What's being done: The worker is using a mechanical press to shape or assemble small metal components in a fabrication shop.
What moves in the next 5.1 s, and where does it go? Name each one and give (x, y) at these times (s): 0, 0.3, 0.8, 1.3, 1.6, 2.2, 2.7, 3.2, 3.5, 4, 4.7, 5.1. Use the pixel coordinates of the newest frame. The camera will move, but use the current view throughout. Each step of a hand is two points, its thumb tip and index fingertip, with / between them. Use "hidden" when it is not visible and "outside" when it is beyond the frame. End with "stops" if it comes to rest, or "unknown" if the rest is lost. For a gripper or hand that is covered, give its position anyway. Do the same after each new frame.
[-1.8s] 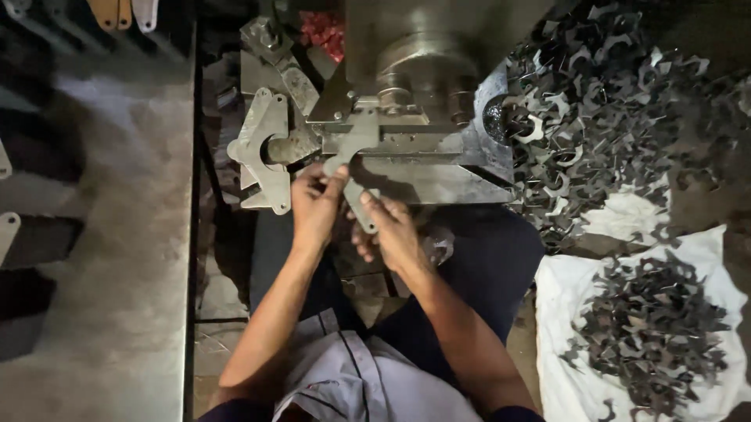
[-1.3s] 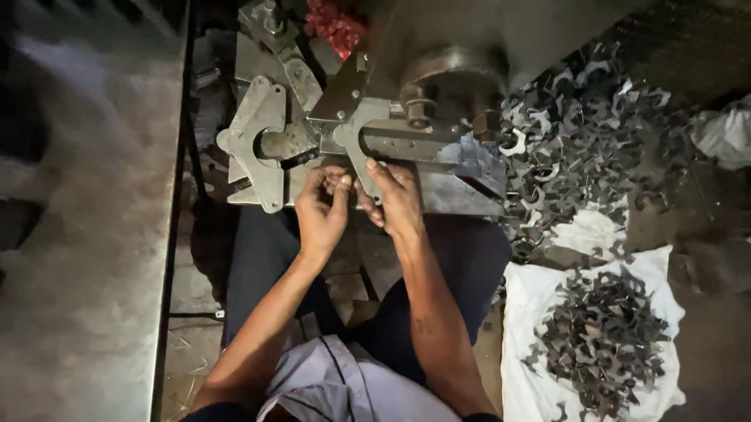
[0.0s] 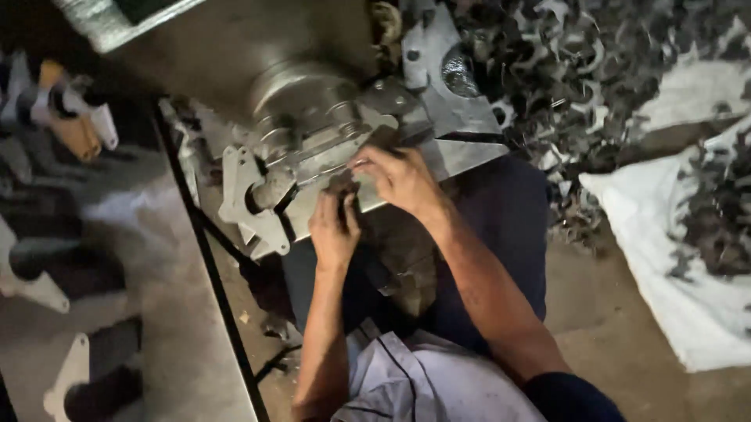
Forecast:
flat gray metal bracket plate: (346, 151) (351, 150) (339, 146) (399, 138) hidden hidden hidden hidden hidden hidden hidden hidden
flat gray metal bracket plate: (241, 205) (241, 205) (237, 220) (231, 217) (318, 188) (320, 169) (313, 165) (332, 158) (311, 180) (340, 157) (357, 146) hidden
flat gray metal bracket plate: hidden hidden hidden hidden (219, 215) (219, 215) (219, 215) (219, 215) (219, 215) (219, 215) (230, 199) (233, 195)
left hand: (349, 197)/(347, 187) (345, 197)/(345, 189) (227, 204)/(197, 215) (219, 211)/(210, 218) (308, 194)/(311, 203) (297, 165)/(307, 175) (317, 203)/(312, 201) (316, 180)/(294, 166) (297, 178)/(294, 175) (301, 214)/(296, 204) (236, 207)/(222, 227) (226, 210)/(220, 222)
right hand: (368, 164)/(353, 160) (373, 170)/(355, 166) (343, 164)/(346, 140) (408, 124)/(410, 122) (525, 100)/(476, 100) (345, 180)/(342, 196) (341, 179)/(341, 196) (364, 161)/(351, 171) (368, 163)/(338, 159) (361, 176)/(347, 174) (367, 144)/(369, 131) (519, 74)/(496, 73)

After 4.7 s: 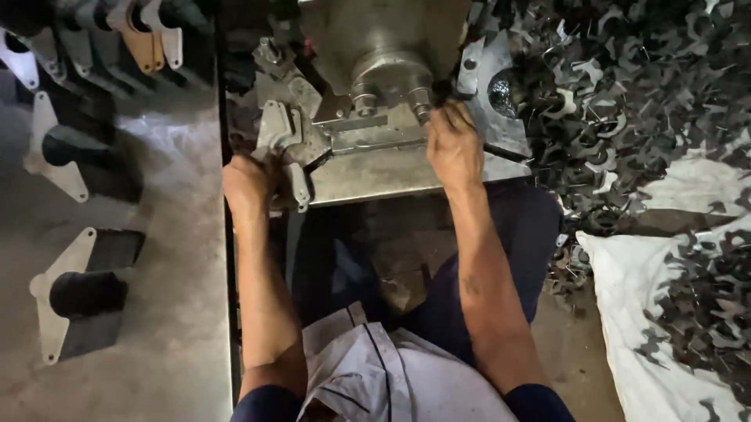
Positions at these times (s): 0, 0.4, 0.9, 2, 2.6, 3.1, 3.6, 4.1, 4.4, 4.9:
flat gray metal bracket plate: (269, 147) (271, 144) (334, 160) (351, 129) (383, 126) (387, 131) (397, 127) (419, 115) hidden hidden
flat gray metal bracket plate: hidden hidden (266, 153) (266, 153) (266, 153) (266, 153) (273, 168) (281, 163) (353, 161) (362, 136)
left hand: (273, 156)/(254, 172) (261, 157)/(252, 168) (324, 159)/(315, 166) (353, 165)/(348, 160) (373, 148)/(368, 123) (367, 166)/(369, 155) (269, 156)/(241, 167) (271, 150)/(254, 149) (342, 158)/(336, 170) (348, 131)/(346, 144)
right hand: (423, 120)/(430, 107) (590, 83)/(566, 80) (372, 179)/(354, 198) (371, 141)/(367, 161) (416, 126)/(399, 130) (411, 150)/(398, 146) (410, 151)/(407, 130) (446, 119)/(451, 100) (534, 99)/(498, 118) (381, 147)/(375, 164)

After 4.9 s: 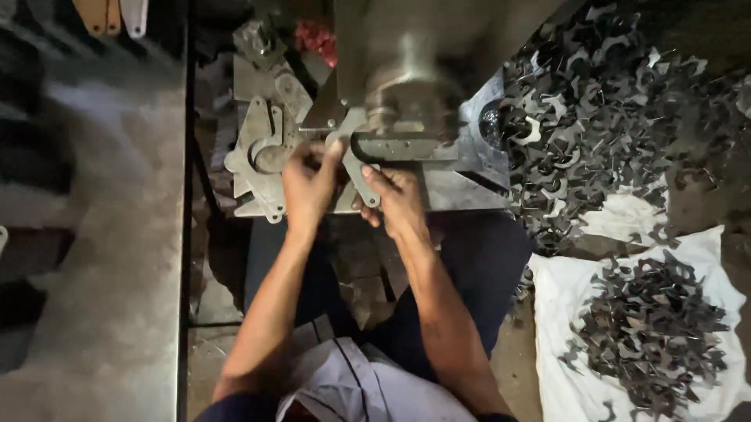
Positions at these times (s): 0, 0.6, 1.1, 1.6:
flat gray metal bracket plate: (347, 152) (365, 144) (377, 150) (392, 146)
flat gray metal bracket plate: (243, 161) (243, 161) (243, 161) (252, 178)
left hand: (333, 147)/(330, 159) (343, 162)/(345, 137) (345, 182)/(350, 170) (248, 164)/(224, 180)
right hand: (367, 165)/(359, 182) (412, 148)/(396, 142) (407, 171)/(389, 165) (406, 158)/(401, 140)

